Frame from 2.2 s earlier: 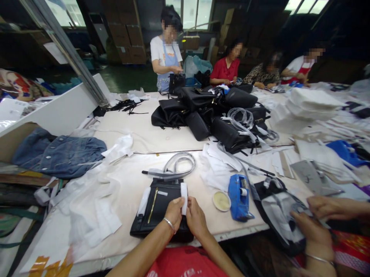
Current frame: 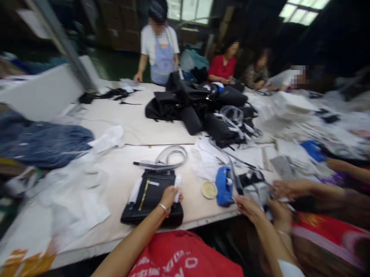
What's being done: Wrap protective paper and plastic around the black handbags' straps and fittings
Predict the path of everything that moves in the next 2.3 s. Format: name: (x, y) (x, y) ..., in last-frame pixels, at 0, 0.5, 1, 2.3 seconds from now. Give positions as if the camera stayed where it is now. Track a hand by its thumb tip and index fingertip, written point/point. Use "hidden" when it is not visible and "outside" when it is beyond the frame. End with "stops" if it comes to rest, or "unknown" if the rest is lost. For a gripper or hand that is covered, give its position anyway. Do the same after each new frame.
black backpack with gold zipper: (153, 200) (158, 199) (159, 197) (159, 191)
white protective paper strip: (177, 187) (181, 188) (182, 187) (184, 182)

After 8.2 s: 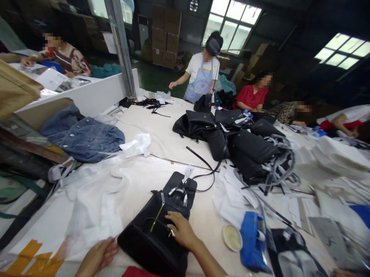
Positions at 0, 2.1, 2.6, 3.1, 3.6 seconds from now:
black backpack with gold zipper: (159, 229) (173, 214) (173, 252) (182, 226) (191, 231)
right hand: (171, 224)/(166, 217) (254, 106)/(250, 108) (138, 225)/(130, 226) outside/(128, 262) (196, 254)/(189, 242)

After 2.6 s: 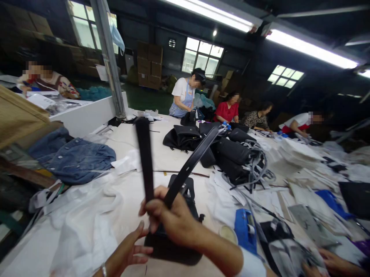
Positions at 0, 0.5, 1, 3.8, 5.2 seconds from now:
black backpack with gold zipper: (176, 227) (180, 224) (189, 233) stops
right hand: (151, 203)/(144, 208) outside/(137, 257) (197, 256)/(189, 246) unknown

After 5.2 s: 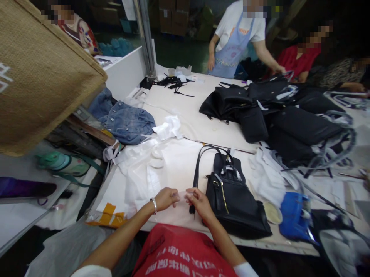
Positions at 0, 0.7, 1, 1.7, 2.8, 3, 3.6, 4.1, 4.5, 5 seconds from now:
black backpack with gold zipper: (234, 200) (234, 200) (234, 202) (236, 201) (236, 198) (238, 198) (242, 197) (244, 194) (238, 194) (238, 196)
clear plastic strap sleeve: (182, 197) (175, 209) (171, 207) (178, 195) (183, 189) (185, 189) (191, 185) (195, 176) (196, 179) (180, 176)
left hand: (178, 199)/(177, 203) (172, 206)/(167, 210) (168, 202)/(163, 207) (179, 193)/(177, 197) (184, 188)/(184, 191) (185, 185)/(187, 189) (194, 180)/(191, 183) (196, 173)/(194, 176) (198, 174)/(195, 177) (183, 173)/(181, 172)
right hand: (189, 194)/(189, 192) (188, 199)/(190, 198) (193, 198)/(194, 195) (195, 178)/(197, 179) (195, 181)/(195, 183) (197, 180)/(197, 182) (198, 180)/(198, 183) (200, 171)/(198, 175) (197, 172)/(199, 178) (191, 186)/(192, 188)

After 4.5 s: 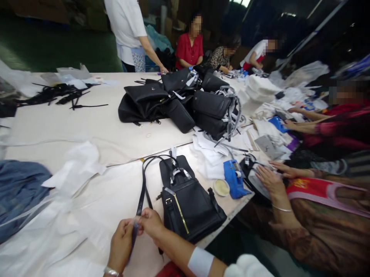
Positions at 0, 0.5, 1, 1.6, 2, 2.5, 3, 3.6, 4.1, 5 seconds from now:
black backpack with gold zipper: (188, 204) (182, 213) (173, 221) (177, 219) (178, 216) (177, 213) (175, 215) (175, 214) (176, 214) (180, 216)
clear plastic strap sleeve: (136, 225) (112, 239) (108, 252) (101, 270) outside outside (111, 274) outside (116, 258) (97, 266)
clear plastic strap sleeve: hidden hidden (96, 270) (118, 254) (131, 245) (132, 242) (127, 248) (131, 243) (131, 242) (107, 271)
left hand: (135, 218)/(136, 221) (114, 231)/(112, 230) (91, 238)/(101, 227) (111, 242)/(119, 240) (126, 246)/(128, 245) (128, 253)/(128, 252) (132, 243)/(138, 237) (127, 247)/(126, 248) (126, 248)/(123, 251) (105, 262)/(106, 265)
right hand: (133, 215)/(141, 217) (134, 238)/(137, 239) outside/(103, 267) (126, 255)/(129, 250) (134, 240)/(138, 240) (133, 235)/(139, 240) (130, 250)/(130, 251) (132, 238)/(136, 235) (139, 232)/(143, 235) (139, 222)/(142, 221)

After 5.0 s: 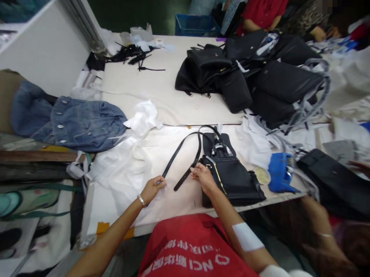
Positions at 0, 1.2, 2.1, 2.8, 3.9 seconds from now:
black backpack with gold zipper: (230, 175) (229, 175) (238, 172) (240, 171) (231, 165)
clear plastic strap sleeve: (160, 184) (169, 182) hidden hidden hidden
clear plastic strap sleeve: (166, 189) (178, 186) (192, 173) (199, 166) (191, 151)
left hand: (165, 184)/(165, 187) (177, 182)/(176, 184) (191, 169)/(190, 173) (198, 162)/(197, 167) (190, 146)/(191, 149)
right hand: (189, 170)/(191, 170) (186, 172)/(188, 174) (200, 168)/(199, 171) (204, 162)/(200, 164) (194, 148)/(195, 151)

